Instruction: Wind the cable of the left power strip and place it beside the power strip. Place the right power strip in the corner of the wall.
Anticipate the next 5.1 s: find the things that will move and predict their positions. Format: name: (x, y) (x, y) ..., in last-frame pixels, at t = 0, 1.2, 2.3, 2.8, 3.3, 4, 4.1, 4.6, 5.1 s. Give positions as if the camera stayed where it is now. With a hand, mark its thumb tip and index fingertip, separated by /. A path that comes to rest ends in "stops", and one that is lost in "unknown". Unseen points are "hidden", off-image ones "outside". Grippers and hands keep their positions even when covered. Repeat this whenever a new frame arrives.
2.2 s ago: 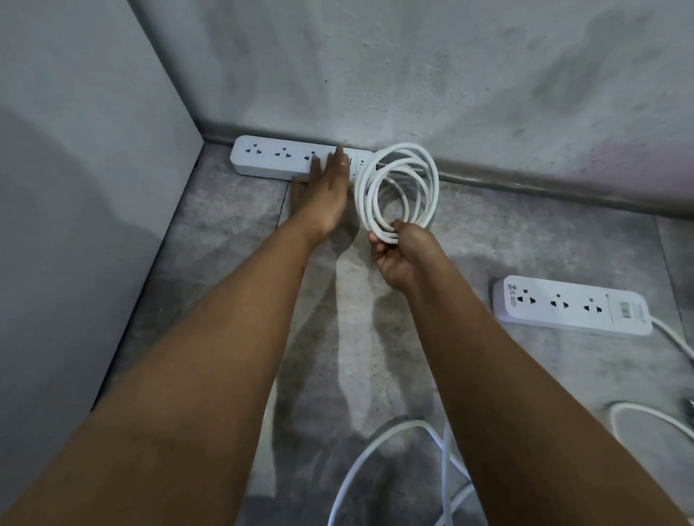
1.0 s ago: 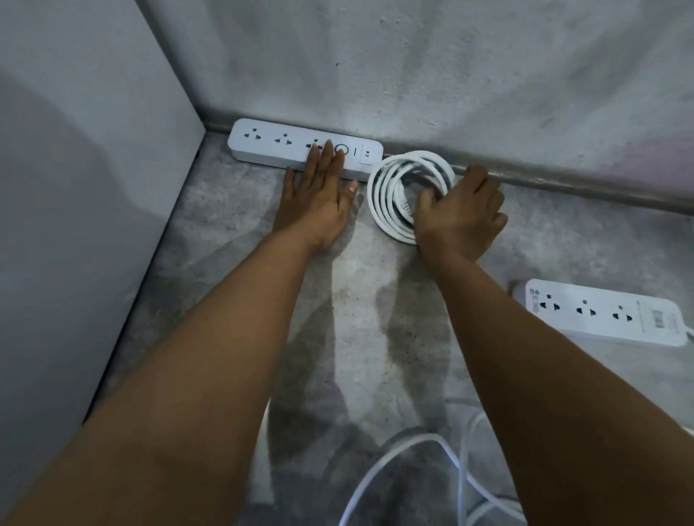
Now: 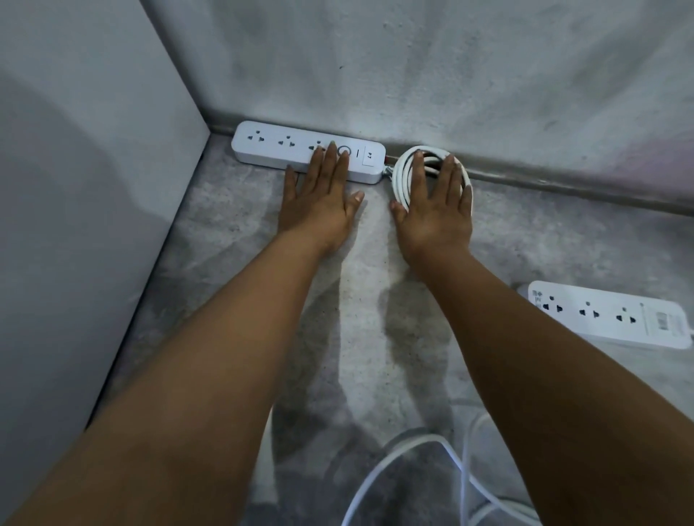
white three-socket power strip: (607, 316) (607, 316) (600, 315) (669, 262) (611, 207) (560, 190) (557, 191) (564, 194) (560, 199)
left hand: (357, 189)/(340, 148) (492, 257)/(464, 198) (548, 330)/(548, 274) (581, 284)/(587, 217) (538, 222)/(547, 159) (533, 224)/(515, 175) (533, 226)/(513, 179) (543, 227)/(513, 176) (607, 288)/(564, 231)
right hand: (396, 199)/(422, 154) (575, 310)/(614, 248) (646, 353)/(666, 295) outside (658, 241)/(681, 190) (592, 220)/(609, 175) (586, 222)/(604, 185) (597, 227)/(623, 186) outside

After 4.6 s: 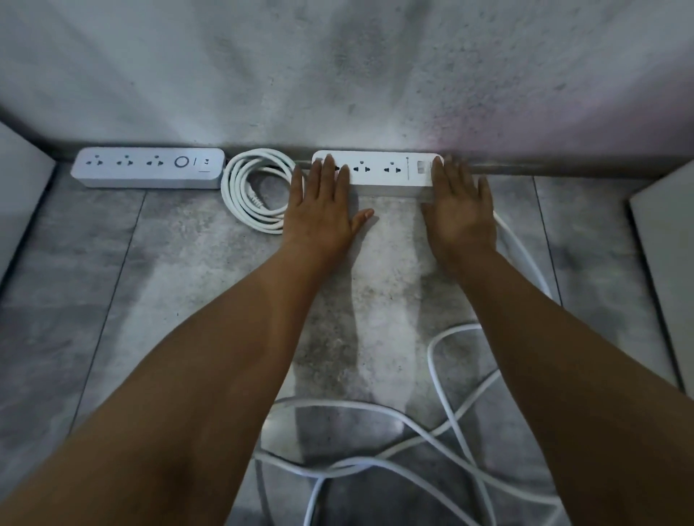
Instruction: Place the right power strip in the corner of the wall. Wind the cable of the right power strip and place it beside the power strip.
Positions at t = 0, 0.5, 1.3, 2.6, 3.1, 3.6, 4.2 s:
long white cable with plug: (423, 436) (423, 436) (432, 409) (355, 433) (373, 407) (360, 415) (365, 414)
left hand: (368, 207)/(339, 162) (396, 256)/(365, 208) (453, 343)/(437, 303) (269, 197)/(268, 232) (313, 327)/(309, 338) (375, 322)/(399, 335) (346, 265)/(337, 279)
right hand: (429, 199)/(443, 157) (510, 267)/(517, 244) (591, 378)/(603, 369) (413, 281)/(403, 319) (489, 276)/(488, 285) (393, 271)/(389, 272) (386, 316)/(358, 288)

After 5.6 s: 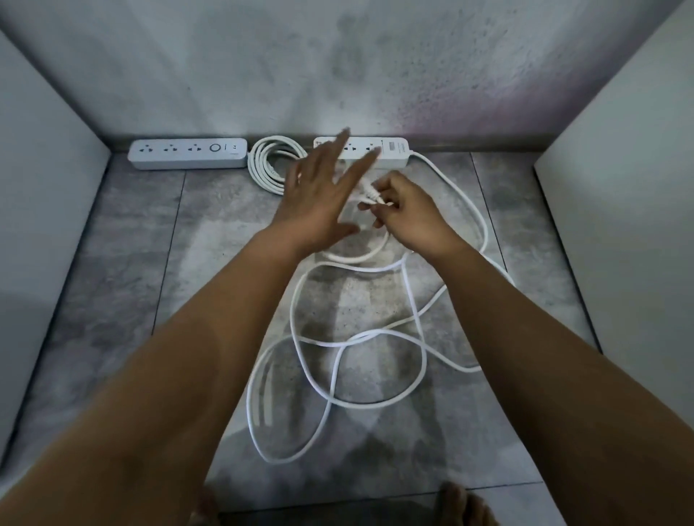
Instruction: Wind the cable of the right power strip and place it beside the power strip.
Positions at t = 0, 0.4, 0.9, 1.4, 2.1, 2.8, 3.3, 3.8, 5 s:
long white cable with plug: (363, 314) (362, 310) (361, 305) (362, 293) (361, 285) (359, 283) (359, 283) (352, 268) (370, 251)
left hand: (354, 229)/(366, 154) (341, 197)/(324, 199) (359, 217)/(349, 224) (330, 164)/(336, 184) (302, 151)/(312, 182) (316, 152)/(331, 194) (337, 171)/(339, 201) (308, 178)/(326, 193) (321, 187)/(341, 193)
right hand: (372, 205)/(371, 191) (356, 217)/(364, 215) (360, 208)/(361, 215) (366, 189)/(373, 206) (352, 194)/(357, 205) (359, 209)/(360, 216) (360, 214)/(370, 216) (346, 191)/(391, 187) (386, 204)/(386, 201)

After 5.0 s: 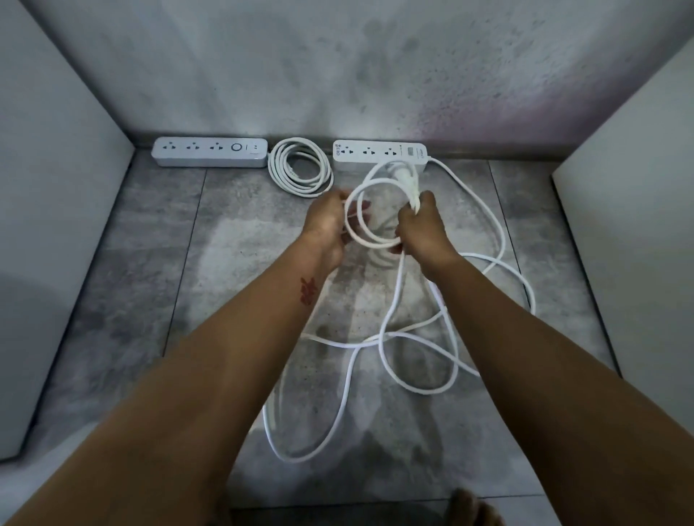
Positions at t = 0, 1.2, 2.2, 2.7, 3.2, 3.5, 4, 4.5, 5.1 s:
long white cable with plug: (388, 255) (376, 262) (377, 287) (379, 272) (379, 272) (372, 282) (382, 245) (372, 271) (384, 248)
left hand: (343, 190)/(363, 196) (340, 177)/(351, 190) (372, 254)/(358, 243) (363, 213)/(353, 214) (352, 209)/(345, 230) (379, 214)/(362, 255) (362, 174)/(355, 196) (363, 198)/(365, 240) (362, 185)/(364, 200)
right hand: (406, 209)/(407, 206) (377, 211)/(374, 212) (363, 222)/(371, 236) (382, 231)/(381, 230) (382, 221)/(387, 228) (363, 227)/(372, 230) (380, 233)/(378, 236) (368, 218)/(378, 216) (387, 216)/(389, 227)

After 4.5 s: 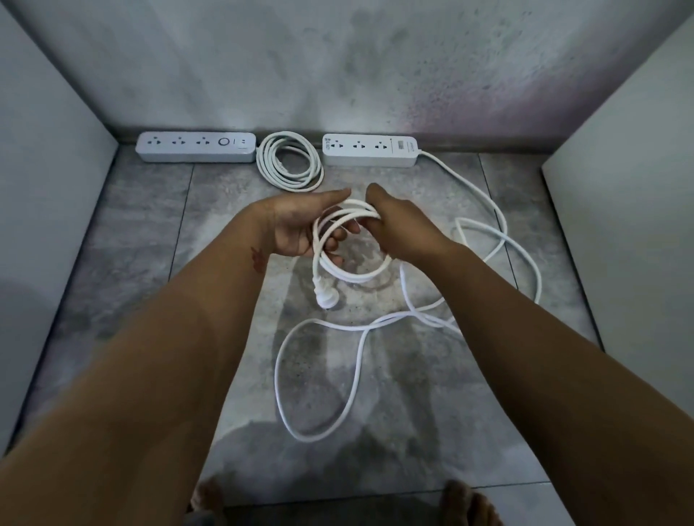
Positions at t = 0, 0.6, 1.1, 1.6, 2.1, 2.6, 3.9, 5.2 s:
long white cable with plug: (363, 266) (375, 242) (358, 264) (363, 225) (374, 219) (378, 212) (391, 230) (364, 239)
left hand: (353, 192)/(356, 234) (352, 179)/(354, 194) (367, 201)/(359, 224) (334, 157)/(327, 180) (341, 152)/(338, 174) (336, 168)/(345, 194) (369, 189)/(391, 214) (373, 195)/(361, 227)
right hand: (359, 213)/(368, 210) (378, 210)/(380, 221) (361, 219)/(372, 227) (393, 190)/(407, 211) (358, 268)/(366, 268) (379, 197)/(387, 203) (409, 210)/(390, 203) (377, 195)/(358, 207)

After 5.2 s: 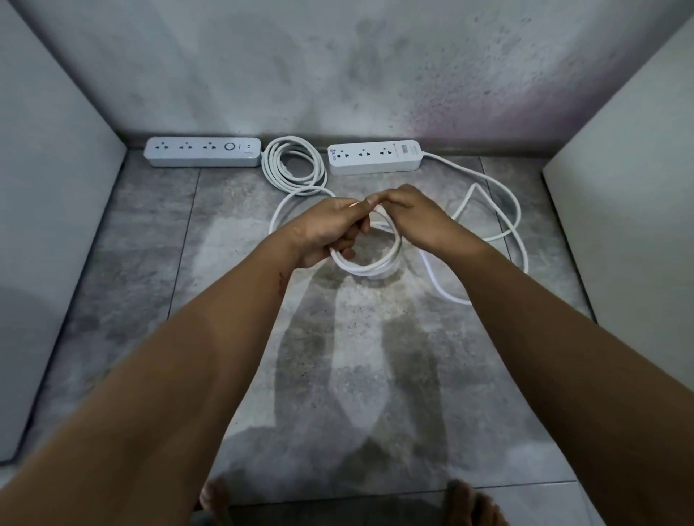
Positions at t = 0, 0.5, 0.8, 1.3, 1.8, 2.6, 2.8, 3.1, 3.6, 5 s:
long white cable with plug: (369, 241) (367, 234) (371, 224) (375, 222) (367, 226) (347, 253) (347, 257) (345, 233) (297, 177) (357, 188)
left hand: (378, 197)/(366, 229) (370, 196)/(354, 203) (364, 200)/(361, 199) (365, 200)/(359, 219) (355, 191)/(376, 217) (368, 218)/(359, 243) (378, 226)/(357, 244) (349, 189)/(333, 209) (246, 122)/(256, 156) (309, 148)/(334, 174)
right hand: (381, 198)/(363, 210) (374, 222)/(373, 222) (381, 212)/(377, 214) (385, 214)/(380, 206) (380, 218)/(379, 211) (360, 234)/(360, 230) (358, 234)/(361, 239) (399, 209)/(385, 228) (417, 258)/(409, 256) (362, 168)/(377, 170)

